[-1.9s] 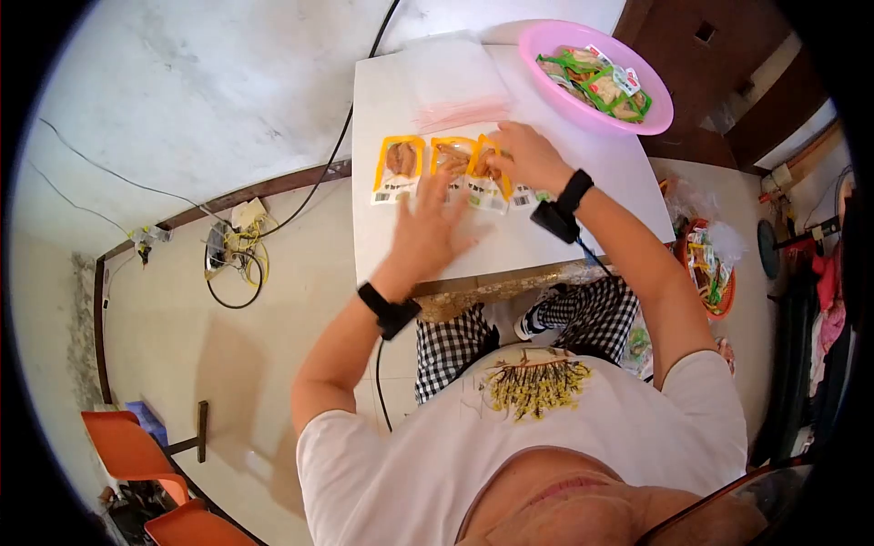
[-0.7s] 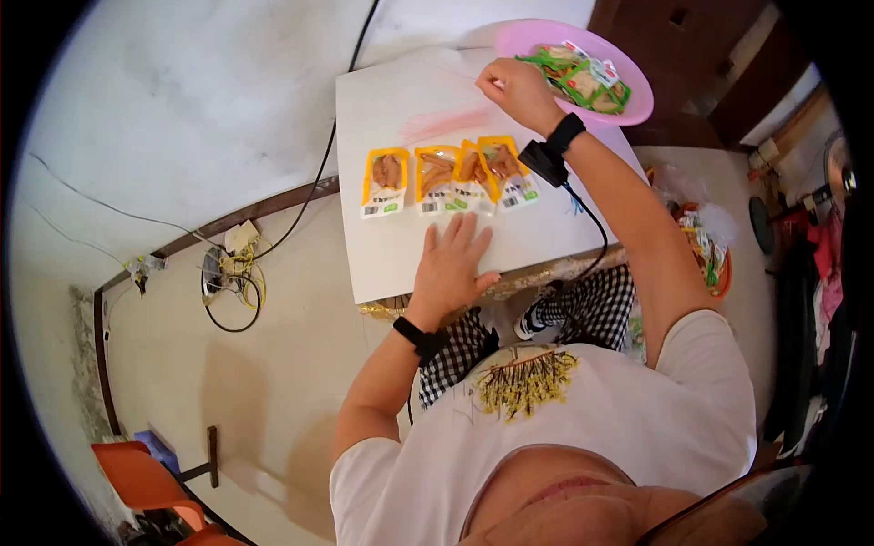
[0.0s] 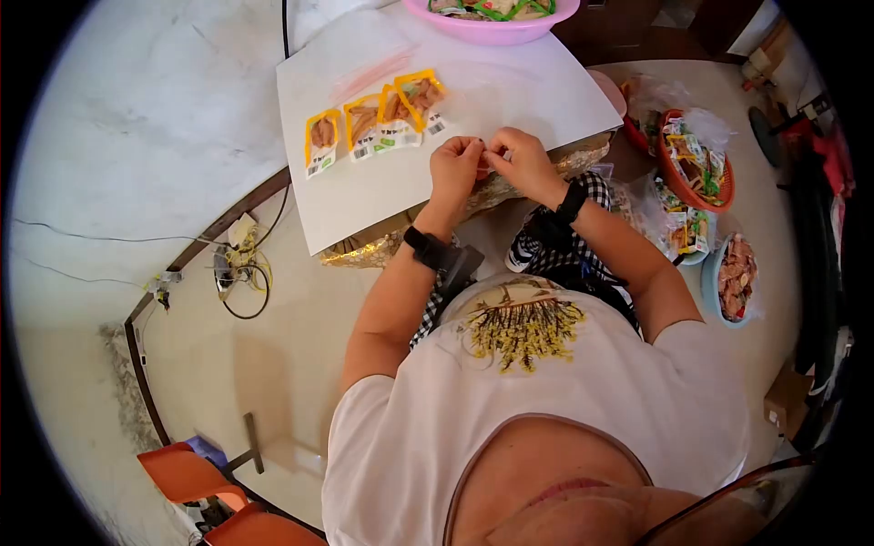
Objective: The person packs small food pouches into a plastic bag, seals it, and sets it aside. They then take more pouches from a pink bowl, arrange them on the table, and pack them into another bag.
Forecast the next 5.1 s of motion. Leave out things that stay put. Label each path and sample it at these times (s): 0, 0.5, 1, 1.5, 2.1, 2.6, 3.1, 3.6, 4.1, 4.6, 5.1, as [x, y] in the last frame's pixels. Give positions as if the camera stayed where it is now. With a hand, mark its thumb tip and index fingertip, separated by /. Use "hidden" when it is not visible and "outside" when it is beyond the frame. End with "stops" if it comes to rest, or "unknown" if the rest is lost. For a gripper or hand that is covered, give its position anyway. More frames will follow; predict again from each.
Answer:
clear zip bag with pink seal: [489, 109] [514, 105] [515, 103] [521, 101] [524, 102] [518, 102] stops
right hand: [488, 156]/[497, 151] [492, 146]/[496, 150] [494, 141]/[497, 147] [498, 143]/[498, 148] [496, 146]/[496, 147] [496, 144]/[495, 147] [494, 145]/[497, 151] [497, 147]/[498, 152] [498, 150]/[496, 153] [498, 148]/[499, 154] [508, 130]/[507, 139]

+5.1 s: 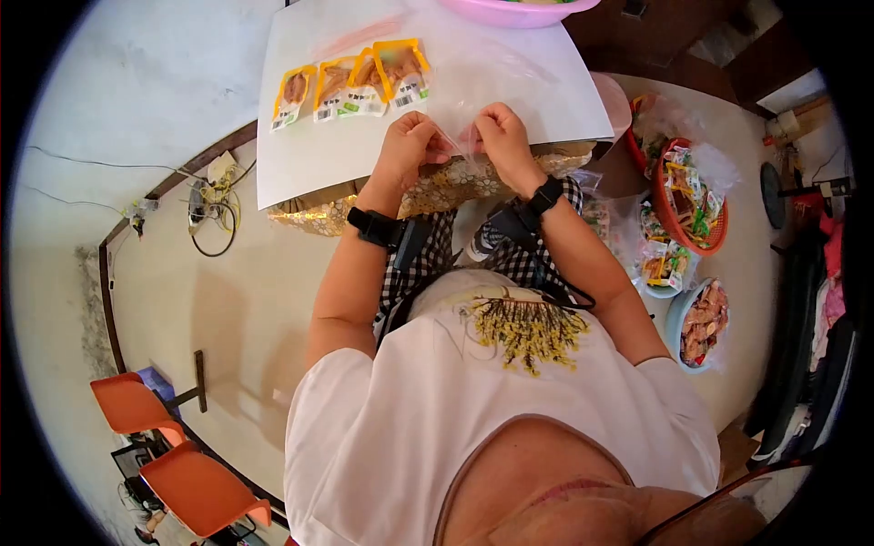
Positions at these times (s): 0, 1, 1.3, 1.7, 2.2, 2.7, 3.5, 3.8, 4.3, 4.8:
clear zip bag with pink seal: [489, 85] [485, 82] [468, 88] [474, 90] [474, 85] [462, 83] [469, 87] [474, 86] [474, 78] [456, 97]
yellow food pouch: [403, 72] [403, 72] [403, 72] [403, 72] [403, 72] [349, 57] [348, 109] [351, 94] [408, 136] [429, 103]
left hand: [433, 124]/[436, 128] [446, 106]/[449, 106] [377, 122]/[374, 87] [88, 184]/[84, 173] [362, 39]/[344, 42] [339, 30]/[345, 27] [352, 141]/[336, 117] [331, 117]/[336, 99] [390, 162]/[402, 150] [423, 138]/[432, 120]
right hand: [477, 116]/[474, 125] [489, 137]/[490, 125] [502, 140]/[497, 130] [509, 144]/[506, 136] [489, 143]/[489, 139] [489, 142]/[490, 139] [484, 141]/[489, 142] [485, 139]/[491, 141] [485, 126]/[489, 124] [459, 156]/[462, 153]

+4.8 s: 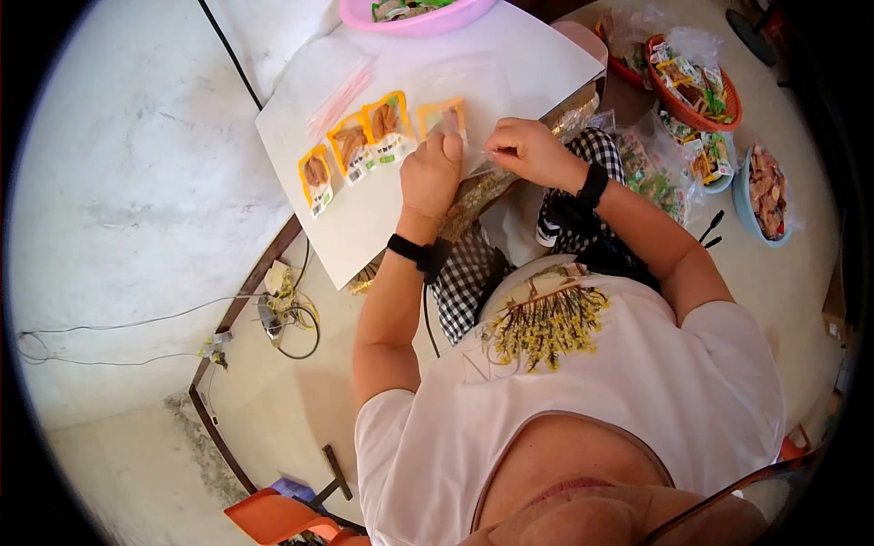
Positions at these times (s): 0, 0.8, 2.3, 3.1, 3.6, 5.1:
clear zip bag with pink seal: [462, 106] [461, 103] [441, 116] [451, 124] [455, 121] [464, 101]
yellow food pouch: [391, 126] [391, 126] [376, 125] [367, 146] [393, 228] [485, 91]
yellow food pouch: [442, 123] [432, 94] [424, 95] [436, 102] [437, 102] [435, 88]
left hand: [453, 157]/[452, 137] [449, 127]/[449, 125] [404, 149]/[375, 131] [346, 154]/[337, 143] [376, 244]/[375, 225] [480, 137]/[478, 119]

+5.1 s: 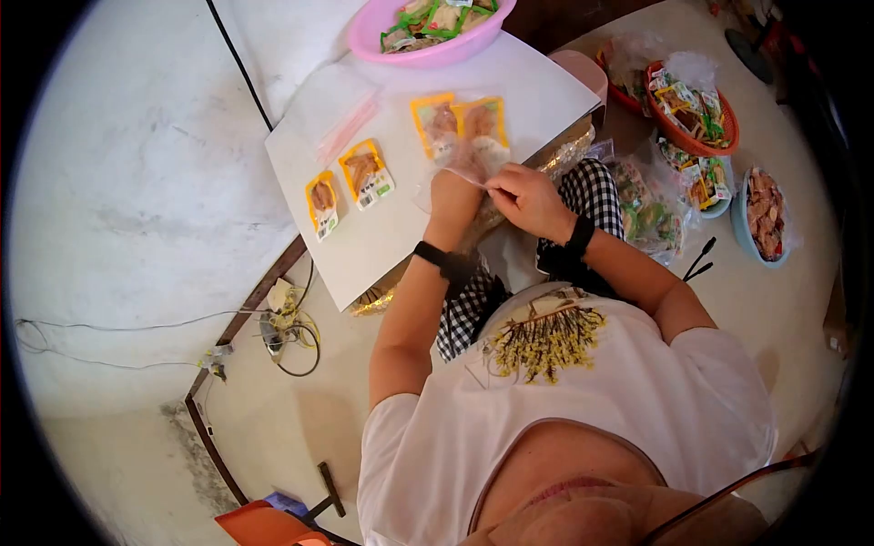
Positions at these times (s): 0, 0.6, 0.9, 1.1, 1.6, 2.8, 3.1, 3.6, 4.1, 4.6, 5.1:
clear zip bag with pink seal: [464, 136] [451, 149] [453, 153] [456, 153] [457, 148] [454, 144] [439, 143] [435, 155] [444, 151] [451, 144] [455, 137]
yellow food pouch: [322, 203] [322, 203] [322, 203] [322, 203] [322, 203] [322, 203] [322, 203] [320, 203] [331, 208] [445, 230] [451, 195]
yellow food pouch: [366, 173] [366, 173] [360, 167] [360, 166] [390, 248] [457, 128] [429, 129] [411, 138] [423, 133] [431, 127] [442, 118]
yellow food pouch: [483, 128] [474, 122] [475, 121] [478, 123] [481, 125] [486, 116] [465, 122] [458, 127] [466, 123] [471, 119] [479, 114]
left hand: [479, 170]/[478, 153] [405, 197]/[395, 194] [379, 186]/[343, 184] [372, 183]/[351, 183] [374, 266]/[375, 253] [451, 157]/[453, 146] [434, 153]/[433, 143] [331, 214]/[311, 218] [330, 218]/[327, 220] [420, 235]/[428, 232] [428, 202]/[437, 196]
right hand: [495, 193]/[494, 189] [493, 190]/[492, 186] [490, 193]/[491, 191] [491, 193]/[491, 190] [484, 183]/[487, 180] [479, 198]/[478, 196] [479, 197]/[479, 194] [479, 198]/[476, 195] [486, 189]/[485, 186] [486, 186]/[484, 180] [500, 184]/[491, 179]

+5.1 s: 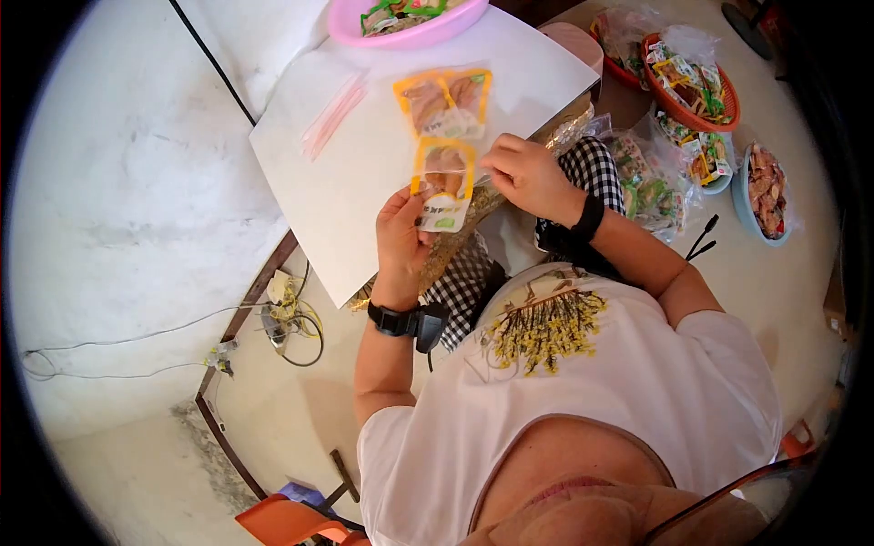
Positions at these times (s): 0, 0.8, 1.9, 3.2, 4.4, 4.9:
clear zip bag with pink seal: [445, 123] [463, 111] [460, 136] [461, 137] [396, 116] [373, 158]
yellow food pouch: [444, 183] [480, 106] [476, 103] [476, 108] [441, 130] [410, 174]
yellow food pouch: [429, 105] [437, 102] [437, 113] [435, 115] [399, 152] [369, 197]
left hand: [421, 193]/[429, 186] [472, 140]/[475, 126] [441, 217]/[444, 204] [445, 215]/[441, 195] [314, 127]/[312, 126] [281, 158]/[284, 161]
right hand: [496, 170]/[486, 165] [503, 172]/[494, 165] [518, 177]/[521, 160] [523, 187]/[513, 172] [419, 33]/[424, 36] [412, 71]/[421, 70]

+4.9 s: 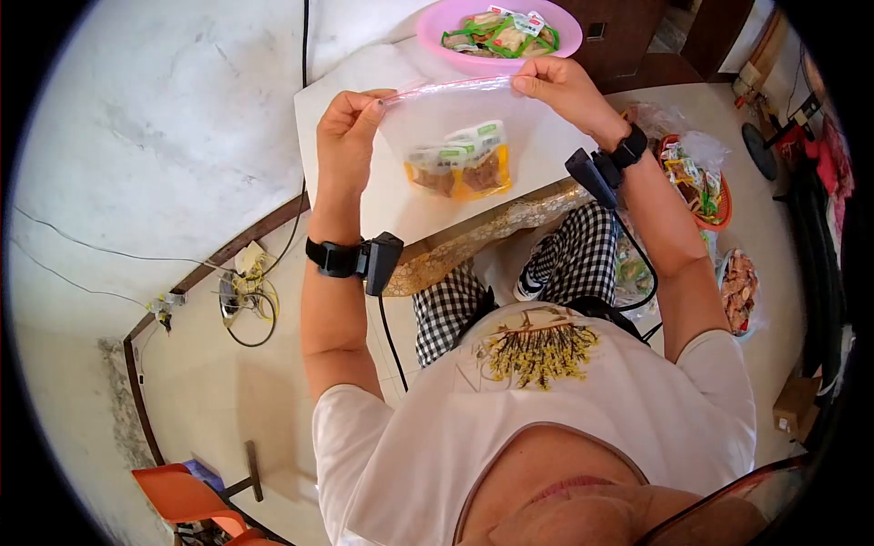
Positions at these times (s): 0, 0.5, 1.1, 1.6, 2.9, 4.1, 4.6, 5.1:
clear zip bag with pink seal: [453, 136] [452, 141] [455, 136] [451, 135] [702, 197] [648, 247] [638, 272] [638, 272]
left hand: [378, 100]/[379, 103] [385, 97]/[387, 102] [373, 105]/[377, 110] [361, 114]/[364, 119] [502, 177]/[493, 151] [517, 190]/[509, 163] [507, 190]/[503, 164] [511, 192]/[498, 155]
right hand: [512, 85]/[515, 88] [430, 99]/[438, 86] [508, 85]/[514, 81] [511, 80]/[513, 82] [738, 177]/[731, 174] [669, 267]/[665, 272] [645, 285]/[646, 266] [679, 260]/[679, 254]

